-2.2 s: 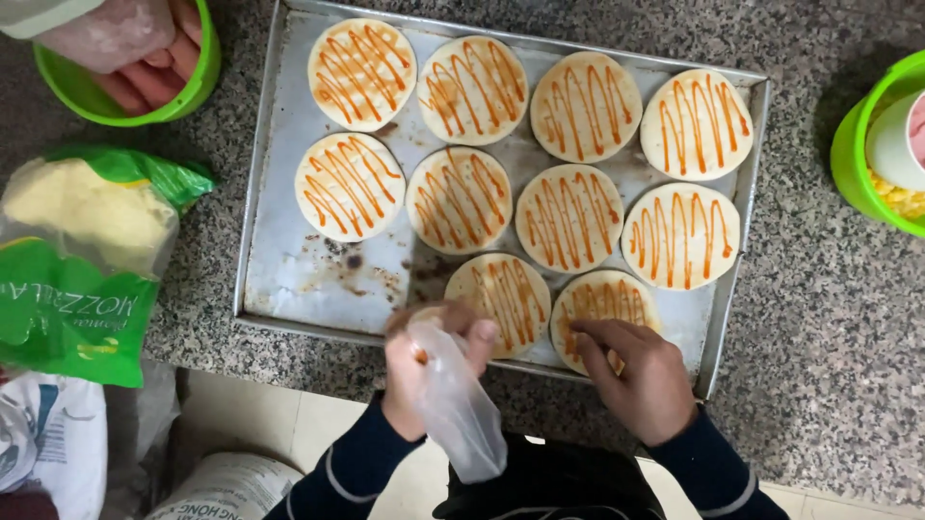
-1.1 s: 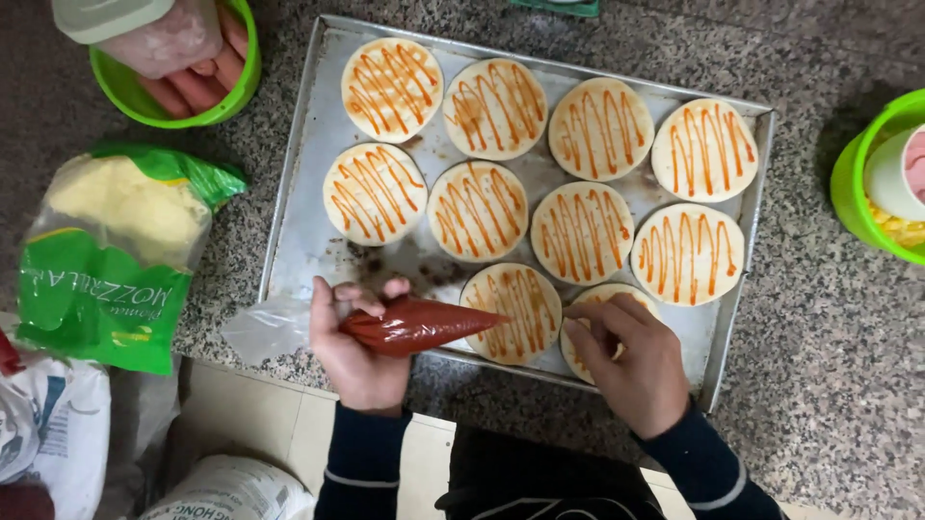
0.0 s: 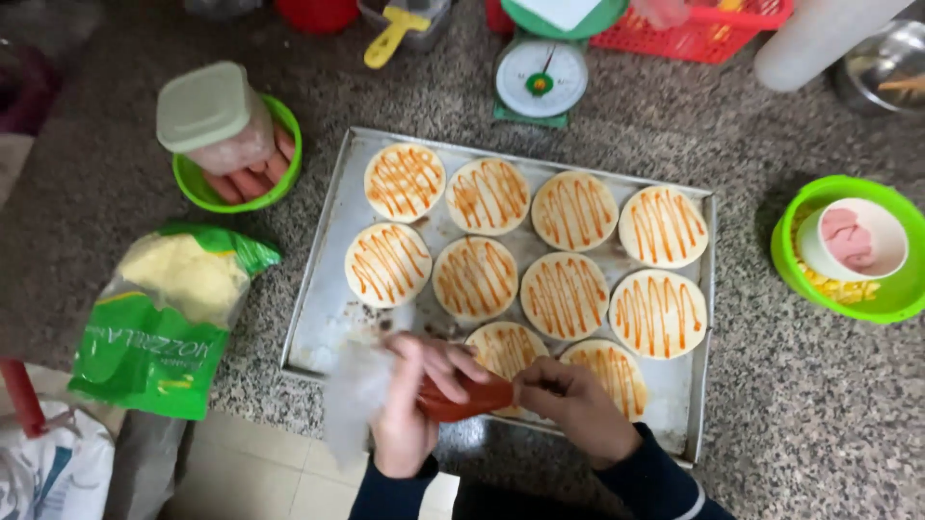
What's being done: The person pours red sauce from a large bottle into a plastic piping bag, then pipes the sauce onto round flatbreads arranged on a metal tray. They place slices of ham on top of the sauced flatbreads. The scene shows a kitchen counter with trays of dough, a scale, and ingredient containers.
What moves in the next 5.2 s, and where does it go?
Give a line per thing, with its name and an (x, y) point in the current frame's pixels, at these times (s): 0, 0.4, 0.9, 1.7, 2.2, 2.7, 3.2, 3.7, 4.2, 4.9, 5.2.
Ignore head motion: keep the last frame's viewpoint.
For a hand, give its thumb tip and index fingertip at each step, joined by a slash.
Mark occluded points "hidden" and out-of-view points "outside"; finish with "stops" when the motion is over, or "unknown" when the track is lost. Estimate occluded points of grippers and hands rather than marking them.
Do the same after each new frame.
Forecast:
piping bag of red sauce: (451, 394) (475, 360) (567, 289) (670, 89) (645, 80) (669, 62) (667, 70) stops
left hand: (406, 345)/(454, 395) (438, 314)/(492, 313) (542, 226)/(584, 194) (712, 66)/(721, 69) (682, 21)/(636, 30) (697, 55)/(651, 51) (576, 292)/(568, 278) (588, 464)/(586, 430) (575, 480)/(575, 450) outside/(761, 499) outside/(795, 490)
right hand: (514, 395)/(515, 400) (547, 385)/(512, 371) (821, 352)/(739, 323) (745, 370)/(716, 358) (747, 379)/(721, 368) (735, 377)/(709, 366) (705, 396)/(686, 372) (638, 411)/(634, 372) (671, 415)/(657, 387) (666, 483)/(655, 468) (688, 485)/(663, 480)

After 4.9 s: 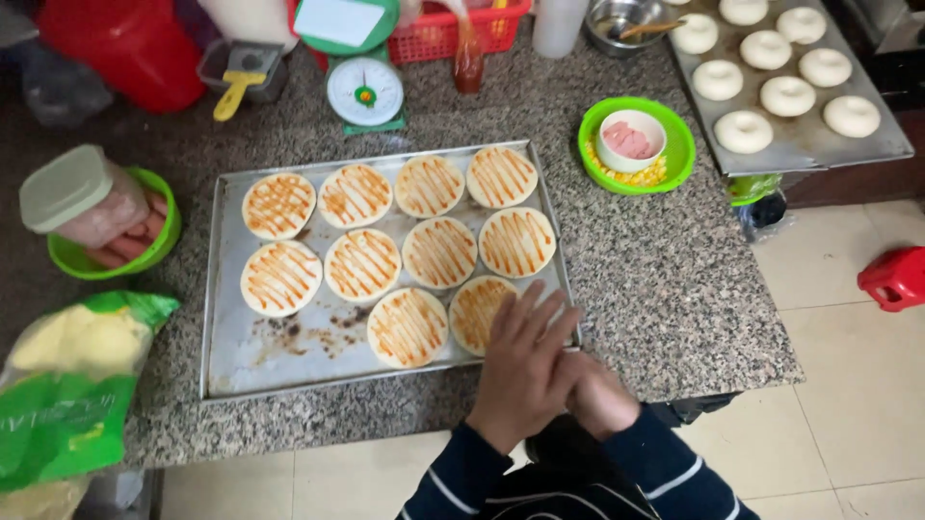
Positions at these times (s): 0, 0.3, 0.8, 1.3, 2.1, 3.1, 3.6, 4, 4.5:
white bowl of ham: (630, 140) (630, 140) (630, 140) (611, 146) (690, 103) (697, 198) (624, 283) (630, 273) (618, 271)
left hand: (571, 351)/(575, 313) (607, 338)/(607, 304) (599, 295)/(594, 282) (586, 301)/(578, 291) (640, 220)/(636, 216) (670, 210)/(660, 208) (618, 282)/(598, 274) stops
right hand: (554, 363)/(543, 355) (572, 358)/(553, 362) (658, 195)/(651, 202) (629, 144)/(626, 154) (713, 88)/(667, 97) (720, 177)/(690, 182) (647, 276)/(633, 279) (649, 266)/(655, 253) (604, 283)/(609, 265)

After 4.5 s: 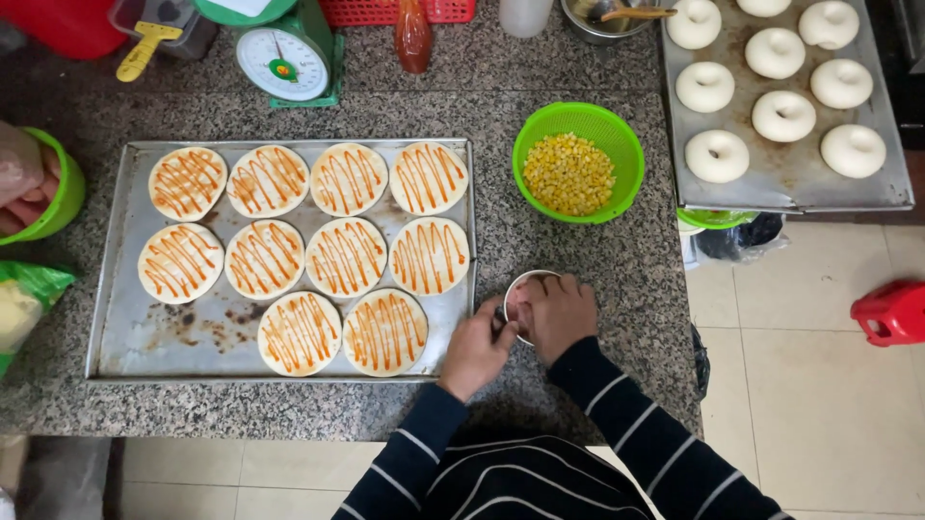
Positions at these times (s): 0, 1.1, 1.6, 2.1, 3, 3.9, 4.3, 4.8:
white bowl of ham: (529, 305) (543, 309) (549, 296) stops
handful of ham slices: (526, 306) (549, 308) (529, 318) (488, 311) (487, 272) (473, 267) stops
left hand: (519, 324)/(510, 302) (509, 320)/(509, 303) (521, 320)/(522, 298) (466, 308)/(466, 305) (437, 230)/(436, 232) (429, 222)/(419, 232) (453, 256)/(454, 248) (457, 259)/(451, 261)
right hand: (522, 309)/(532, 290) (554, 284)/(548, 284) (526, 291)/(509, 296) (483, 282)/(470, 297) (479, 268)/(479, 260) (478, 251)/(468, 255) (470, 240)/(461, 272) (466, 245)/(457, 252)

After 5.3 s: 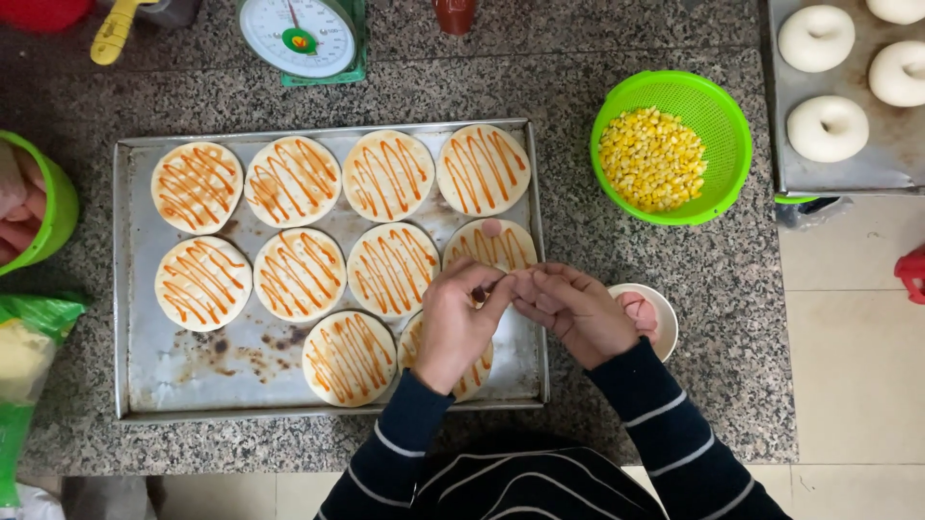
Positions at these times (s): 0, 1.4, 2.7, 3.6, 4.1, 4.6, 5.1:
handful of ham slices: (542, 293) (553, 284) (542, 303) (543, 299) (541, 303) (547, 311) (551, 301)
small round ham slice: (516, 279) (492, 242) stops
left hand: (511, 282)/(507, 286) (494, 244)/(487, 248) (477, 270)/(471, 276) (489, 266)/(477, 272) (524, 293)/(515, 286) (527, 307)/(522, 309) (500, 290)/(494, 292)
right hand: (533, 267)/(521, 267) (545, 269)/(541, 263) (534, 279)/(529, 281) (540, 281)/(537, 280) (544, 274)/(525, 276) (538, 281)/(532, 285) (546, 283)/(542, 278)

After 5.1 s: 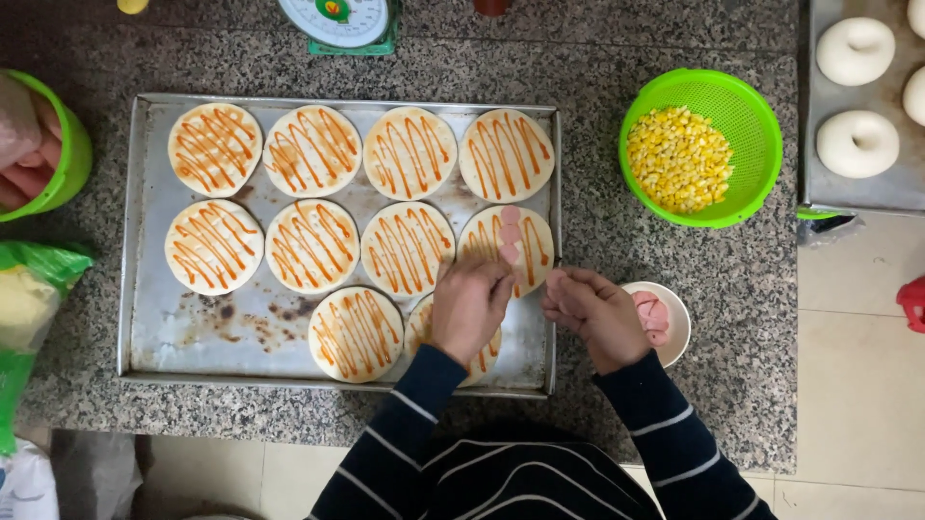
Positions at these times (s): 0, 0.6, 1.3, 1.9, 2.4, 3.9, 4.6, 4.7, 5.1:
handful of ham slices: (565, 295) (555, 298) (547, 308) (550, 314) (550, 307) (544, 295) stops
small round ham slice: hidden hidden hidden hidden (482, 285) (504, 287) stops
left hand: (516, 280)/(509, 281) (511, 269)/(501, 272) (525, 291)/(526, 288) (544, 307)/(530, 295) (490, 285)/(481, 289) (498, 265)/(492, 268) (488, 211)/(475, 221) stops
right hand: (562, 276)/(557, 271) (560, 279)/(549, 276) (546, 285)/(536, 284) (545, 285)/(534, 289) (551, 287)/(542, 291) (539, 285)/(532, 275) (547, 276)/(539, 270) stops

